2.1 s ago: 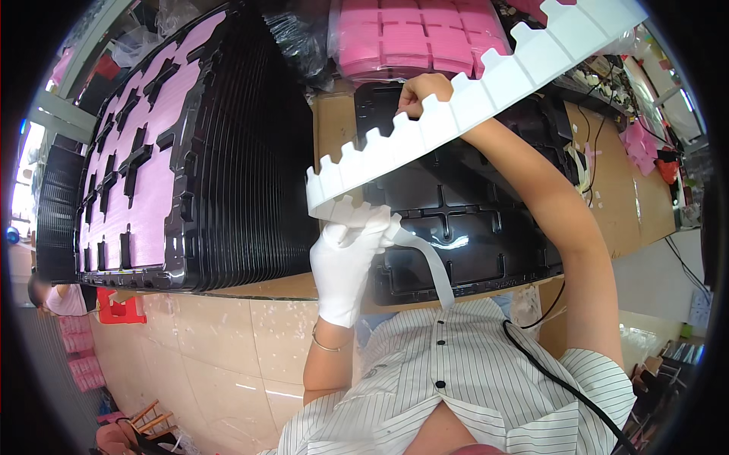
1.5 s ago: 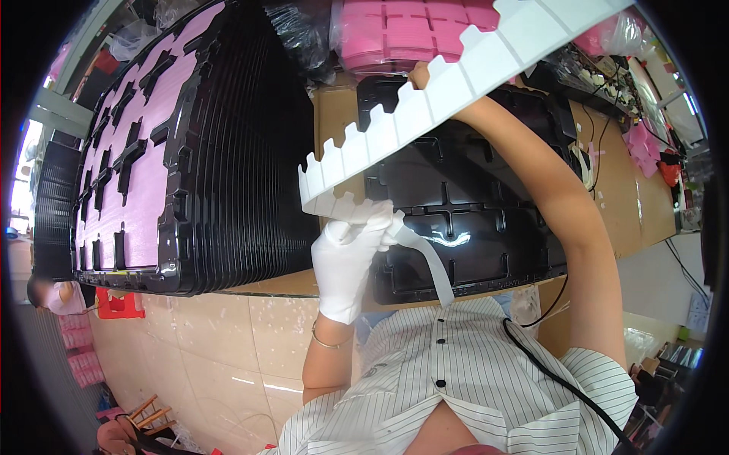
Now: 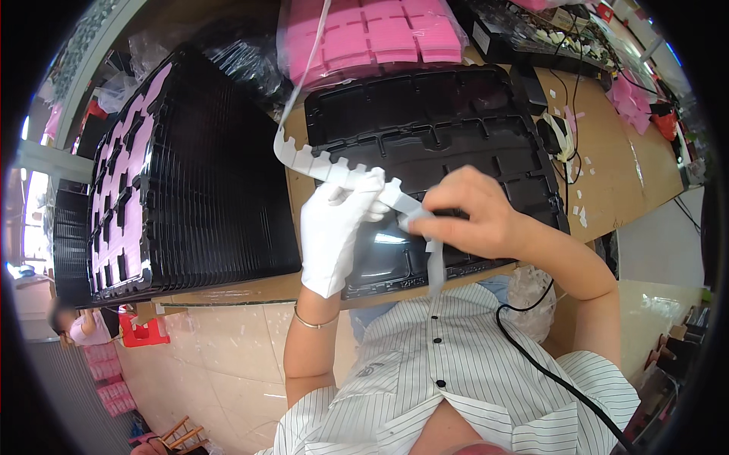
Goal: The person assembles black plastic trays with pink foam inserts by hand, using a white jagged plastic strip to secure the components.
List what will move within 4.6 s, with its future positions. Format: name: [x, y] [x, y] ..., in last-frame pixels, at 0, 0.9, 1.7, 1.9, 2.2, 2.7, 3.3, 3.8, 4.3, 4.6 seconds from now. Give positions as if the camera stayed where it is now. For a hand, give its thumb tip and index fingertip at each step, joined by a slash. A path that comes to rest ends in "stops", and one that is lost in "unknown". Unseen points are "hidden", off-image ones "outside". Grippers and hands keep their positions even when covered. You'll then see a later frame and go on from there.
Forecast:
white jagged strip: [305, 162] [301, 171] [301, 170] [302, 171] [298, 174] [264, 241] [287, 239] [336, 173] [354, 178] [367, 174]
small white adhesive tab: [406, 223] [483, 96] [484, 94] [484, 95] hidden hidden hidden hidden hidden hidden
small white adhesive tab: hidden hidden hidden hidden hidden hidden hidden [370, 267] [384, 232] [384, 232]
left hand: [372, 176]/[374, 176] [371, 186]/[373, 184] [372, 185]/[374, 182] [371, 186]/[372, 181] [367, 188]/[369, 183] [342, 248]/[342, 237] [364, 264]/[363, 250] [351, 260]/[346, 247] [330, 266]/[324, 254] [330, 260]/[327, 254]
right hand: [429, 204]/[424, 203] [483, 89]/[489, 89] [484, 88]/[491, 87] [484, 91]/[490, 89] [499, 108]/[506, 110] [439, 244]/[436, 233] [521, 239]/[519, 223] [386, 272]/[385, 266] [392, 229]/[396, 219] [391, 226]/[397, 218]

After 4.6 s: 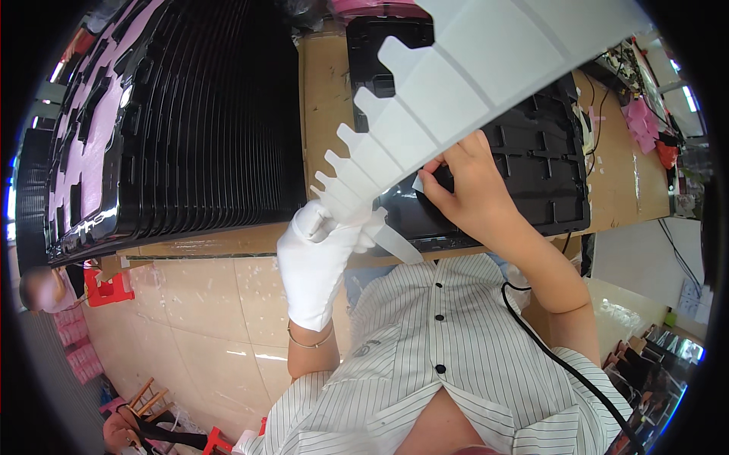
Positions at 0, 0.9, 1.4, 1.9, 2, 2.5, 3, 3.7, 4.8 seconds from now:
white jagged strip: [421, 111] [436, 110] [433, 102] [523, 126] [505, 117] [486, 57] [519, 100] [508, 109] [578, 121]
small white adhesive tab: [419, 182] [420, 184] [419, 208] hidden hidden hidden hidden hidden hidden
small white adhesive tab: hidden hidden hidden hidden [468, 213] [556, 190] [548, 190] hidden hidden
left hand: [360, 205]/[353, 198] [364, 201]/[359, 193] [366, 200]/[359, 191] [453, 198]/[440, 187] [458, 187]/[443, 181] [465, 180]/[455, 176] [458, 190]/[448, 178] [449, 207]/[443, 189] [437, 118]/[432, 94]
right hand: [427, 176]/[437, 168] [428, 176]/[439, 170] [435, 205]/[444, 198] [468, 212]/[467, 203] [480, 215]/[482, 202] [560, 189]/[563, 185] [553, 183]/[559, 184] [550, 262]/[556, 262] outside

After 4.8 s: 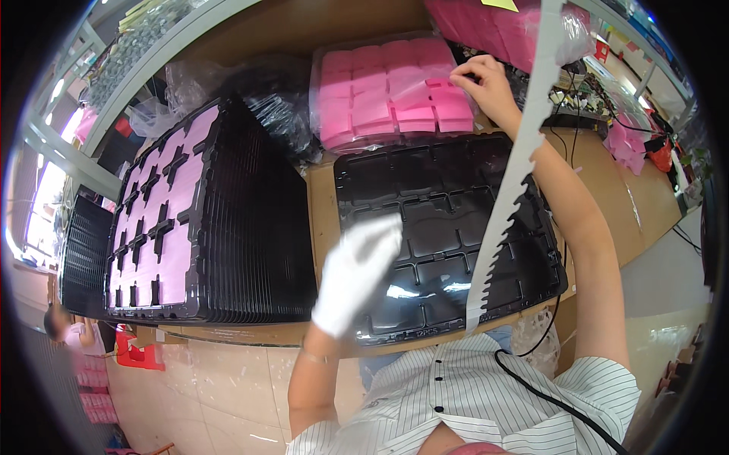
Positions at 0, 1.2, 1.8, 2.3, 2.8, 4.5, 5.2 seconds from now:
black plastic tray: [447, 233] [447, 233] [447, 233] [447, 233] [448, 242] [154, 207] [154, 207]
pink foam sheet: [393, 89] [441, 235] [444, 235] [443, 234] [442, 236] [151, 206] [151, 206]
left hand: [398, 238]/[396, 218] [379, 298]/[359, 271] [414, 191]/[408, 184] [371, 211]/[368, 194] [389, 268]/[374, 246] [231, 280]/[218, 208] [215, 268]/[201, 199]
right hand: [459, 84]/[461, 79] [538, 264]/[539, 255] [465, 182]/[462, 176] [507, 180]/[502, 171] [522, 247]/[519, 215] [580, 241]/[577, 217] [580, 263]/[552, 241]

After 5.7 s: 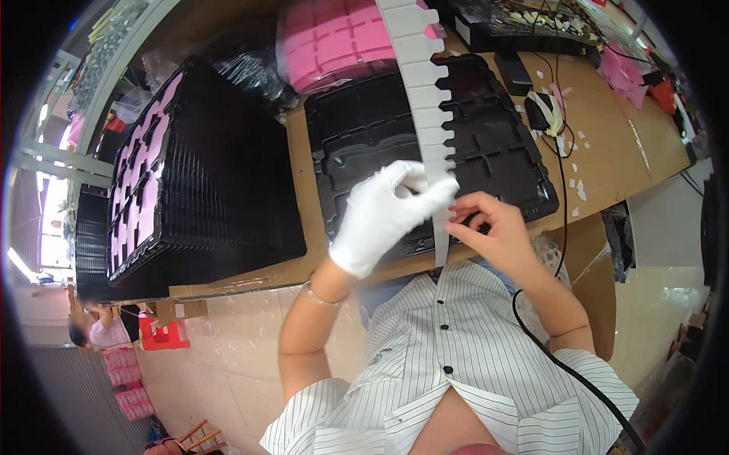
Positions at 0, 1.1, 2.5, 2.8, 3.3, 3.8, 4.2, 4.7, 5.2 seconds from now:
white jagged strip: [431, 134] [300, 139] [338, 117] [331, 128] [299, 117] [290, 113] [289, 124] [332, 159] [298, 192]
small white adhesive tab: hidden hidden [389, 172] [392, 167] [471, 86] [471, 86] hidden hidden hidden
left hand: [438, 195]/[418, 175] [314, 175]/[312, 178] [364, 150]/[363, 149] [368, 146]/[367, 142] [349, 148]/[347, 150] [346, 149]/[345, 151] [344, 159]/[343, 160] [351, 192]/[349, 195] [324, 222]/[322, 226]
right hand: [451, 227]/[452, 205] [360, 115]/[370, 108] [397, 168]/[397, 163] [411, 178]/[408, 174] [469, 81]/[480, 80] [471, 81]/[479, 81] [460, 124]/[463, 118] [372, 207]/[379, 201] [384, 219]/[381, 213]

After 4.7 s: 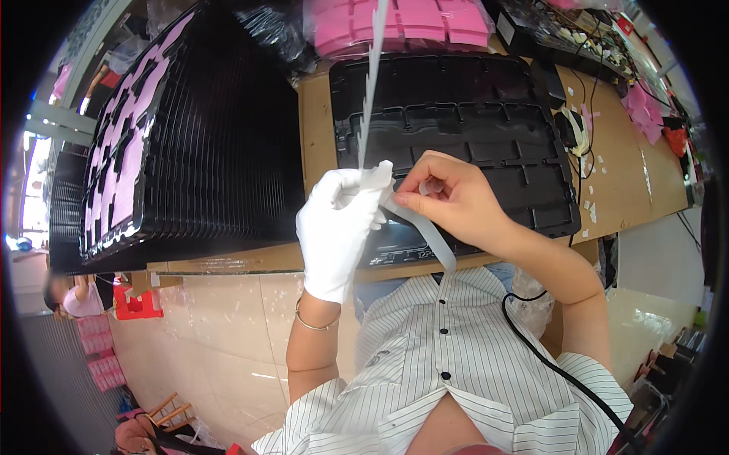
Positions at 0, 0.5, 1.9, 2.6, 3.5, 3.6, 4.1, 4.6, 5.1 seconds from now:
white jagged strip: [364, 136] [309, 172] [333, 153] [489, 154] [379, 131] [368, 124] [355, 107] [378, 108] [334, 134]
small white adhesive tab: [391, 200] [396, 210] [401, 212] hidden hidden hidden hidden hidden hidden
small white adhesive tab: hidden hidden hidden hidden [455, 217] [451, 220] [539, 195] [533, 198] [552, 205]
left hand: [378, 178]/[373, 180] [337, 208]/[332, 211] [352, 206]/[345, 208] [418, 198]/[411, 194] [438, 189]/[427, 183] [441, 192]/[432, 187] [425, 190]/[418, 187] [422, 193]/[418, 195] [380, 206]/[376, 204]
right hand: [400, 199]/[407, 193] [406, 212]/[404, 205] [405, 203]/[412, 197] [436, 213]/[435, 211] [462, 218]/[463, 205] [460, 223]/[462, 211] [543, 192]/[544, 187] [538, 189]/[547, 190] [553, 207]/[561, 204]

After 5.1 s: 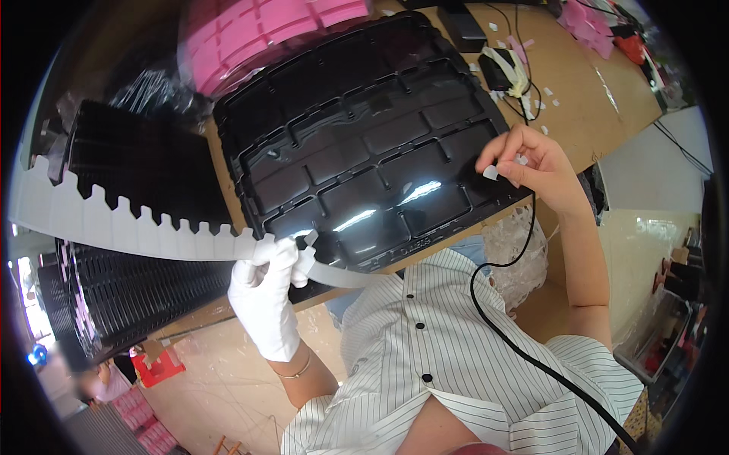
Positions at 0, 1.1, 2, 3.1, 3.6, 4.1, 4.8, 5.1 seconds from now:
white jagged strip: [165, 239] [203, 205] outside stops
pink foam sheet: [271, 28] [271, 28] [271, 28] [241, 12] [243, 11] [228, 6] [279, 58] [325, 124]
left hand: [284, 243]/[283, 240] [351, 288]/[342, 267] [389, 286]/[382, 259] [344, 262]/[341, 244] [292, 172]/[289, 157] [313, 51]/[292, 25] [223, 128]/[215, 122] [274, 199]/[232, 170]
right hand: [493, 174]/[502, 167] [568, 209]/[569, 211] [333, 18]/[331, 4] [307, 19]/[304, 12] [315, 9]/[317, 4] outside [397, 29]/[392, 19] [464, 111]/[465, 74]

